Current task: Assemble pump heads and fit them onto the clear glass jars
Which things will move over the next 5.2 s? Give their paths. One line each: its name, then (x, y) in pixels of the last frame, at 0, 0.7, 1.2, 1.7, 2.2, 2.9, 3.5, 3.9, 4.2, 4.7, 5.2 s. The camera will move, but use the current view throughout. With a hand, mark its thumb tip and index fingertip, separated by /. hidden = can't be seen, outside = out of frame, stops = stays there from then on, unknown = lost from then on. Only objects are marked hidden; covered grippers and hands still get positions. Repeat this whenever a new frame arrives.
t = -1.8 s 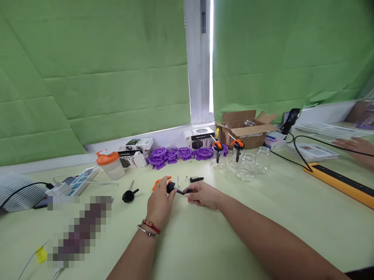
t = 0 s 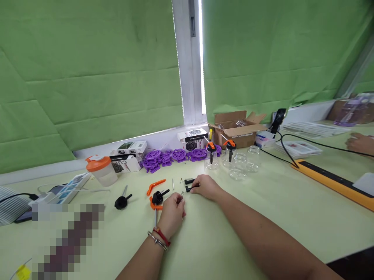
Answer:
orange pump lever: (154, 205) (154, 205) (154, 205) (154, 205) (154, 205) (154, 205) (154, 205) (154, 205) (154, 205) (154, 205) (161, 208)
small metal spring: (182, 195) (184, 197) (180, 194) (180, 193) (191, 175) (192, 177) hidden hidden hidden hidden hidden
left hand: (184, 202)/(185, 203) (186, 200)/(186, 199) (180, 195)/(180, 192) (179, 192)/(178, 192) (179, 193)/(175, 188) (179, 194)/(176, 190) (180, 196)/(178, 190) (180, 196)/(178, 190) (180, 196)/(178, 190) (174, 192)/(171, 188) (159, 190)/(154, 204)
right hand: (191, 192)/(192, 189) (184, 192)/(186, 197) (184, 194)/(182, 197) (182, 193)/(182, 195) (192, 175)/(193, 177) (194, 177)/(195, 177) (187, 177)/(187, 177) (187, 179)/(184, 178) (187, 179)/(183, 179) (187, 177)/(184, 178) (180, 187)/(178, 186)

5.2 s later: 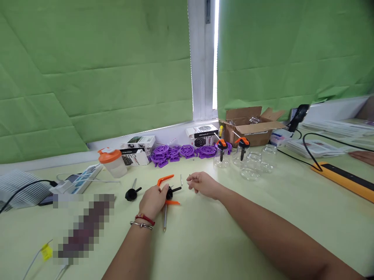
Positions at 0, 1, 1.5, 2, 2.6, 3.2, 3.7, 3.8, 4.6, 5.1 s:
black pump cap with metal spout: (169, 193) (184, 193) (191, 207) (175, 199) (168, 180) (195, 199) (210, 176) stops
orange pump lever: (169, 202) (176, 204) (179, 215) (163, 211) (168, 197) (185, 213) (164, 186) (165, 187) (167, 190) (166, 178)
thin white piston rod: hidden hidden (191, 196) (192, 180) (186, 179) (181, 179) stops
left hand: (168, 184)/(163, 197) (188, 200)/(184, 191) (193, 214)/(196, 206) (171, 198)/(176, 190) (173, 183)/(167, 180) (191, 204)/(193, 189) (162, 181)/(159, 183) (163, 181)/(160, 183) (162, 191)/(164, 193) (165, 185)/(164, 183)
right hand: (189, 183)/(186, 182) (189, 195)/(188, 188) (189, 193)/(197, 197) (191, 175)/(193, 179) (180, 178)/(179, 184) (193, 191)/(196, 199) (212, 169)/(212, 177) stops

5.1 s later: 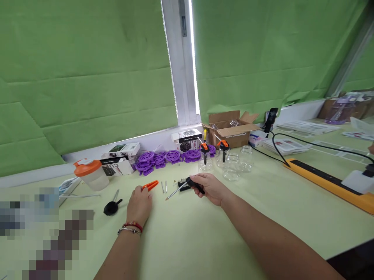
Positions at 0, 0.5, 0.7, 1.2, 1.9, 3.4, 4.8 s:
black pump cap with metal spout: (191, 182) (173, 207) (166, 211) (164, 207) (156, 205) (124, 212) hidden
left hand: (149, 194)/(148, 193) (168, 196)/(176, 197) (175, 211)/(177, 206) (173, 209)/(168, 204) (165, 203)/(163, 201) (135, 200)/(131, 206) unknown
right hand: (192, 176)/(193, 183) (170, 220)/(170, 202) (181, 192)/(180, 192) (187, 181)/(194, 194) (185, 184)/(187, 190) (187, 191)/(189, 190) (180, 178)/(174, 177)

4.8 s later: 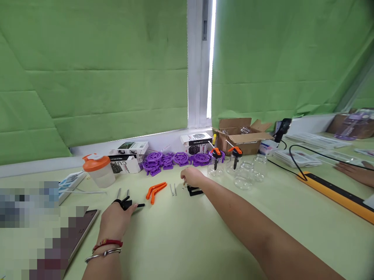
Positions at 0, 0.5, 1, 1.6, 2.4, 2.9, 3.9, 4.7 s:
black and orange pump head: (237, 152) (235, 151) (236, 150) (206, 179) (179, 254) (174, 244) (171, 240) (170, 242)
clear glass jar: (234, 168) (234, 167) (234, 166) (217, 170) outside (194, 279) (192, 276) (190, 277)
right hand: (189, 181)/(183, 179) (235, 154)/(229, 152) (232, 154)/(237, 152) (208, 185)/(205, 173) (197, 199)/(204, 212) (197, 201)/(196, 205) (192, 199)/(195, 205) (192, 186)/(193, 188)

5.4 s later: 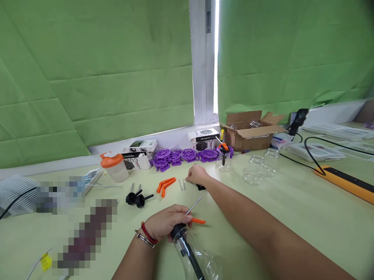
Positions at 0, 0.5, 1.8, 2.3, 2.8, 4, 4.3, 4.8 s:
black and orange pump head: (179, 229) (176, 222) (174, 198) (174, 198) (175, 199) (163, 194) (165, 195) (169, 195)
clear glass jar: (197, 261) (199, 253) (201, 198) (201, 195) (203, 198) (241, 178) (243, 173) (244, 168)
left hand: (192, 218)/(191, 227) (187, 207)/(185, 216) (172, 184)/(176, 193) (171, 185)/(174, 191) (172, 185)/(176, 194) (159, 182)/(163, 190) (162, 182)/(165, 190) (165, 183)/(168, 192)
right hand: (186, 180)/(189, 180) (189, 171)/(190, 174) (207, 216)/(200, 186) (211, 198)/(204, 177) (209, 209)/(203, 181) (237, 186)/(247, 175) (238, 181)/(248, 172) (243, 178)/(252, 166)

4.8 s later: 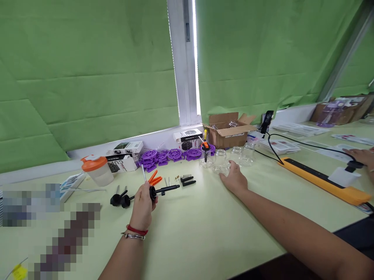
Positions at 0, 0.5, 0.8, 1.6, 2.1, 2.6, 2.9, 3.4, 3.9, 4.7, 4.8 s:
black and orange pump head: (153, 193) (157, 195) (159, 195) (164, 178) (165, 182) (165, 185) (166, 187) (167, 188) (168, 190) stops
left hand: (149, 181)/(152, 190) (154, 182)/(158, 192) (158, 183)/(162, 190) (187, 207)/(159, 175) (185, 206)/(164, 177) (186, 208)/(166, 179) (186, 207)/(166, 182) (184, 205)/(169, 187) (182, 206)/(169, 188) (183, 207)/(170, 195) (183, 207)/(170, 194)
right hand: (222, 172)/(229, 162) (193, 180)/(194, 185) (176, 182)/(180, 194) (179, 185)/(184, 206) (177, 190)/(181, 207) (177, 193)/(180, 210) (176, 193)/(180, 209) (179, 197)/(174, 198) (182, 198)/(174, 197) stops

